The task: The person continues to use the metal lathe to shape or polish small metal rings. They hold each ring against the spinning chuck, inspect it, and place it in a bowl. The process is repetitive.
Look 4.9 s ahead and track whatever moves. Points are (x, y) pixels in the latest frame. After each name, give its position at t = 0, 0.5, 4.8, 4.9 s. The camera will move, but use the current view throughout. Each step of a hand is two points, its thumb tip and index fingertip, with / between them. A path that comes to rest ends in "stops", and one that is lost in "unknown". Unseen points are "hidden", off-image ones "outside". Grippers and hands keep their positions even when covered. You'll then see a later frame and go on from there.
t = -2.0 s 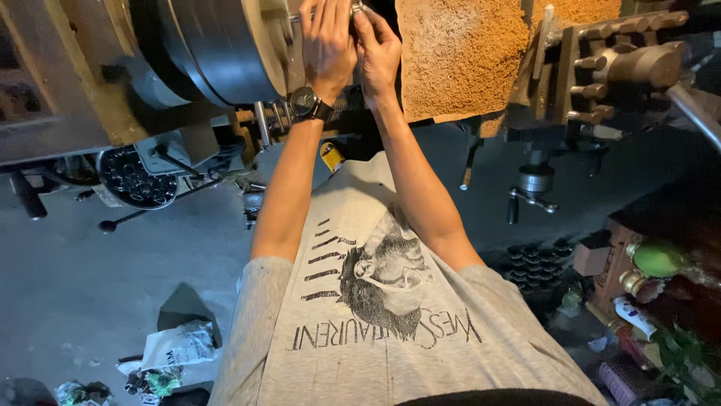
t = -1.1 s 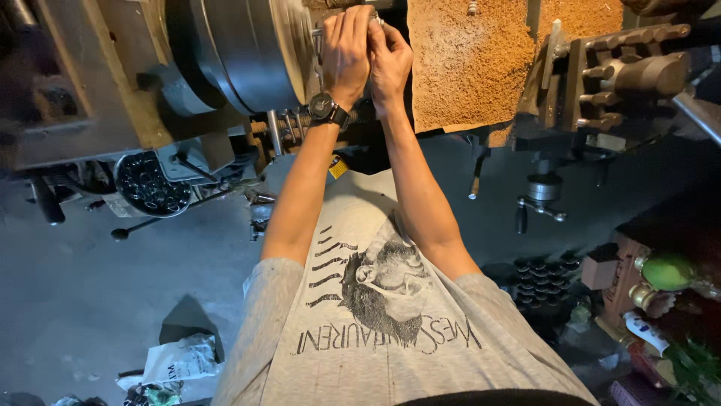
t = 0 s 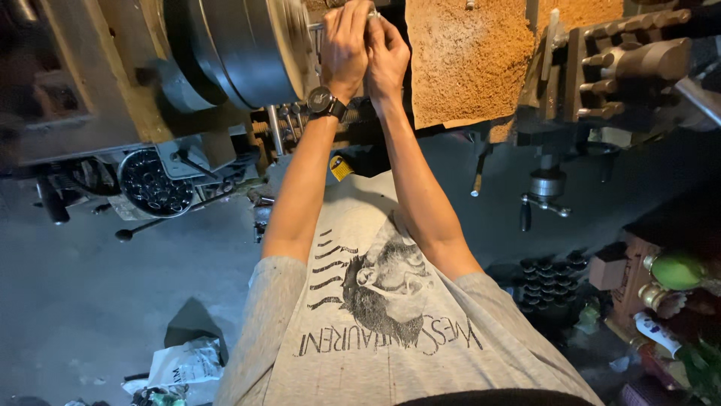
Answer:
small patterned metal ring: (373, 14) (373, 16) hidden (413, 23)
right hand: (369, 14)/(367, 3) (370, 11)/(366, 2) (386, 7)/(381, 22) (412, 24)/(414, 17)

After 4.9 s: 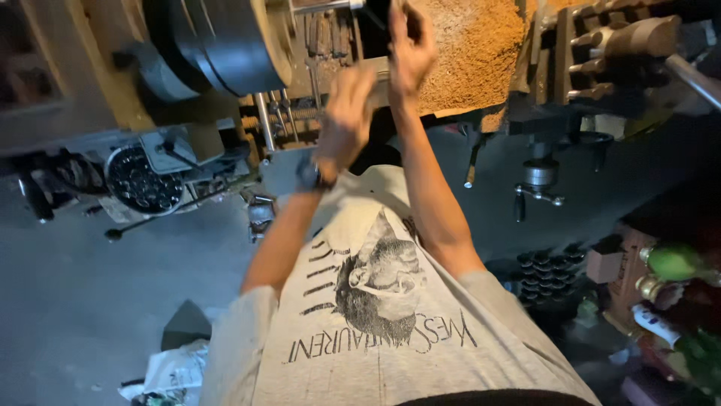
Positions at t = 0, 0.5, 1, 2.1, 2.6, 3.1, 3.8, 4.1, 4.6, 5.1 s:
small patterned metal ring: (398, 6) (417, 80) (323, 161) hidden hidden hidden hidden hidden hidden hidden
small patterned metal ring: hidden hidden hidden hidden hidden outside (400, 63) (366, 1) outside outside
left hand: (363, 97)/(367, 68) (368, 168)/(366, 151) (334, 159)/(322, 146) outside unknown
right hand: (396, 7)/outside (411, 94)/(429, 71) (334, 170)/(329, 143) (427, 176)/(432, 171) (415, 148)/(418, 138) (410, 151)/(412, 140) (396, 71)/(398, 63) (365, 8)/outside outside outside

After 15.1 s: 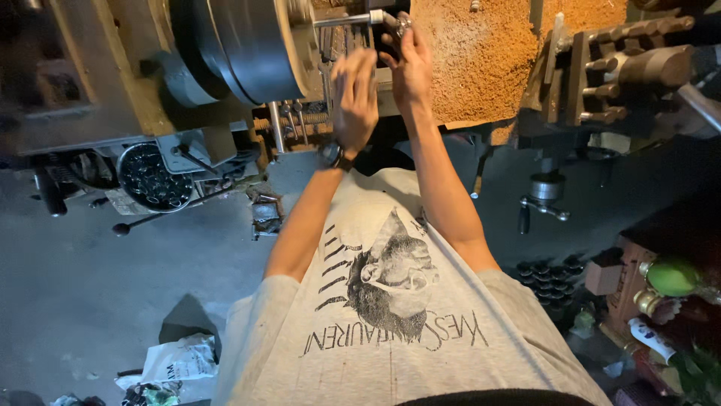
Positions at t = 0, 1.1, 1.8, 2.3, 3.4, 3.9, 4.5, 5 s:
small patterned metal ring: (402, 25) (381, 10) hidden hidden hidden hidden hidden (398, 102)
left hand: (375, 79)/(372, 57) (380, 13)/outside (381, 7)/(376, 4) (379, 8)/outside (383, 6)/outside unknown
right hand: (406, 27)/(404, 5) (378, 15)/(373, 12) (378, 13)/(371, 20) (377, 10)/(375, 0) (377, 12)/(370, 17) (378, 12)/(373, 15) (399, 33)/(400, 30) (394, 112)/(403, 96)

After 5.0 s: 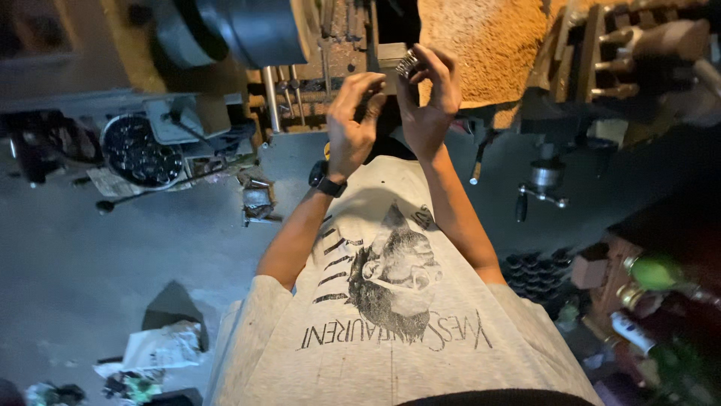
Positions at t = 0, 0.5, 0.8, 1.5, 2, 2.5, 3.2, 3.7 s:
small patterned metal ring: hidden hidden hidden hidden outside (407, 59) outside outside
left hand: (383, 100)/(384, 82) (248, 169)/(247, 169) (129, 167)/(82, 187) unknown
right hand: (401, 75)/(413, 55) (359, 162)/(360, 134) (405, 167)/(409, 154) (362, 159)/(363, 146) (403, 137)/(403, 127) (409, 68)/(407, 61) outside outside

